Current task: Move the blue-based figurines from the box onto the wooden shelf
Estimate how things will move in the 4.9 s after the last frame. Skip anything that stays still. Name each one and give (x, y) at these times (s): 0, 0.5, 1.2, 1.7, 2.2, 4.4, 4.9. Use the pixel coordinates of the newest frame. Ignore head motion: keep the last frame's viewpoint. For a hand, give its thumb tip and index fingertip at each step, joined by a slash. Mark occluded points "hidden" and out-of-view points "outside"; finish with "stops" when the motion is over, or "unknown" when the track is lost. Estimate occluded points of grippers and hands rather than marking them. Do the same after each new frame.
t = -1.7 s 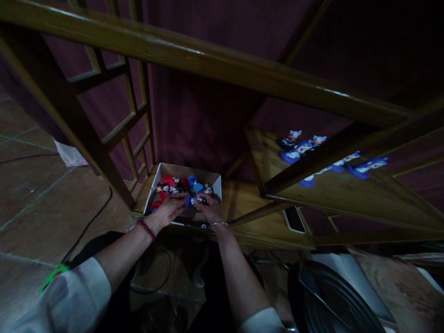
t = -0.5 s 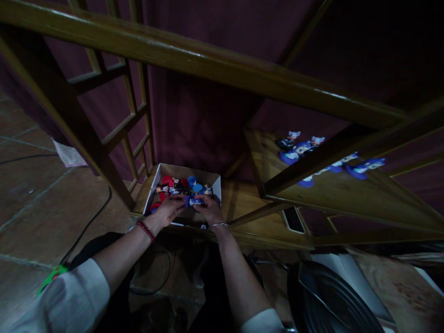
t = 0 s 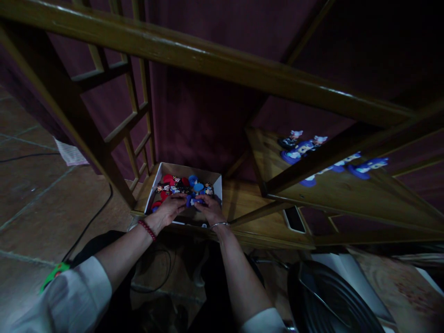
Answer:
blue-and-white figurine on a blue base: (194, 201) (194, 201) (194, 202) (194, 204) (192, 204) (183, 204) (186, 203)
left hand: (188, 200)/(188, 196) (189, 201)/(189, 196) (188, 204)/(187, 199) (188, 207)/(190, 203) (181, 207)/(184, 206) unknown
right hand: (194, 204)/(195, 198) (195, 204)/(195, 198) (194, 205)/(194, 200) (193, 207)/(191, 202) (191, 206)/(188, 200) (188, 204)/(183, 200) (191, 209)/(186, 199)

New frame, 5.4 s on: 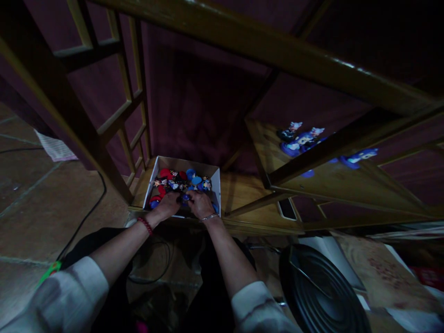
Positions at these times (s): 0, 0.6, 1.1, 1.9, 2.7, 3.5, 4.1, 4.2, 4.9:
blue-and-white figurine on a blue base: (186, 198) (186, 197) (187, 196) (190, 195) (195, 206) (224, 224) (276, 238) (288, 239) (377, 240)
left hand: (179, 203)/(182, 201) (179, 202)/(183, 197) (180, 201)/(183, 195) (190, 201)/(191, 196) (195, 207)/(193, 203) (222, 228)/(221, 226) (267, 244)/(271, 239) (279, 248)/(281, 241) (344, 244)/(355, 236)
right hand: (189, 201)/(185, 195) (189, 203)/(185, 193) (190, 199)/(185, 191) (193, 199)/(192, 189) (199, 207)/(195, 202) (229, 227)/(221, 223) (270, 255)/(267, 239) (281, 257)/(278, 240) (377, 266)/(362, 236)

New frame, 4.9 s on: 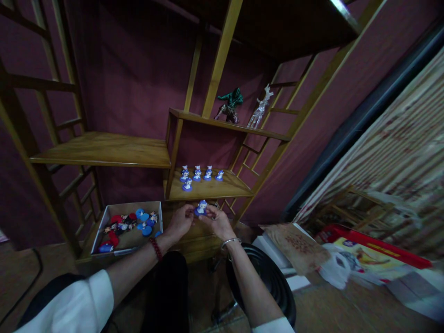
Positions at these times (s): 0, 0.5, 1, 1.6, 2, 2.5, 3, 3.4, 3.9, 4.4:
blue-and-white figurine on a blue base: (201, 208) (208, 191) (205, 186) (201, 183) stops
left hand: (192, 215)/(197, 210) (198, 205)/(206, 196) (201, 202)/(208, 191) (201, 199)/(207, 190) (202, 199)/(207, 191) (201, 199)/(205, 189) stops
right hand: (199, 218)/(199, 209) (205, 198)/(206, 192) (203, 192)/(204, 189) (201, 190)/(200, 185) (202, 191)/(201, 186) (203, 191)/(201, 181) stops

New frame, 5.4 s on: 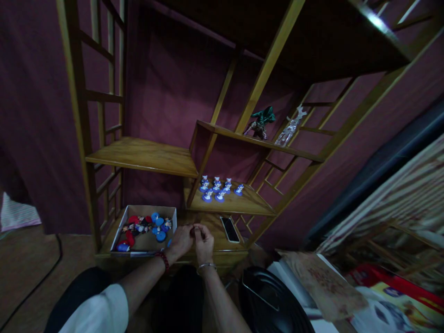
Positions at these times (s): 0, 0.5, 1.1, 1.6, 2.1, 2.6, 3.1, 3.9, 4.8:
dark blue round figurine base: (123, 248) (123, 248) (123, 248) (131, 244) (138, 241) (145, 238) (149, 232) hidden hidden
left hand: (192, 231)/(196, 231) (172, 244)/(175, 243) (145, 242)/(148, 240) (127, 243)/(128, 244) (133, 237)/(134, 238) (142, 232)/(145, 234) (148, 223)/(148, 227) (136, 230)/(135, 223) (142, 230)/(138, 225)
right hand: (197, 228)/(193, 228) (174, 239)/(170, 238) (158, 234)/(155, 233) (155, 232)/(152, 232) (150, 234)/(147, 233) (141, 240)/(141, 230) (147, 237)/(147, 229) (158, 229)/(158, 224) (159, 229)/(159, 224)

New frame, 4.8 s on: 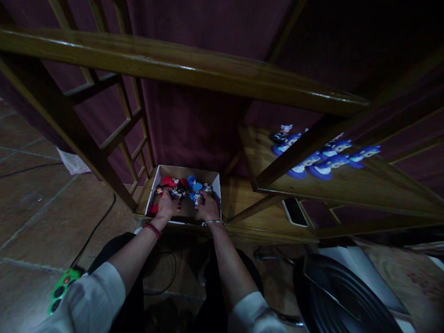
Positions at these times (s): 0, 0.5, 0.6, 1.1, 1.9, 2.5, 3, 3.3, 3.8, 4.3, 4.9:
black-and-white figurine: (176, 194) (178, 197) (178, 196) (184, 200) (189, 201) (188, 209) (190, 208) (190, 208) (195, 207) hidden hidden
left hand: (178, 198)/(173, 191) (178, 201)/(176, 192) (178, 202)/(177, 193) (182, 206)/(184, 195) (177, 204)/(181, 196) (165, 209)/(167, 199) (169, 206)/(167, 197) (173, 197)/(171, 190) (177, 197)/(178, 186) (193, 207)/(198, 206) (194, 209)/(198, 209)
right hand: (199, 200)/(198, 192) (202, 199)/(201, 191) (202, 199)/(201, 191) (203, 197)/(203, 191) (189, 201)/(191, 195) (187, 210)/(187, 204) (189, 209)/(187, 203) (189, 209)/(187, 204) (194, 208)/(192, 201) (205, 197)/(206, 190) (212, 197)/(213, 191)

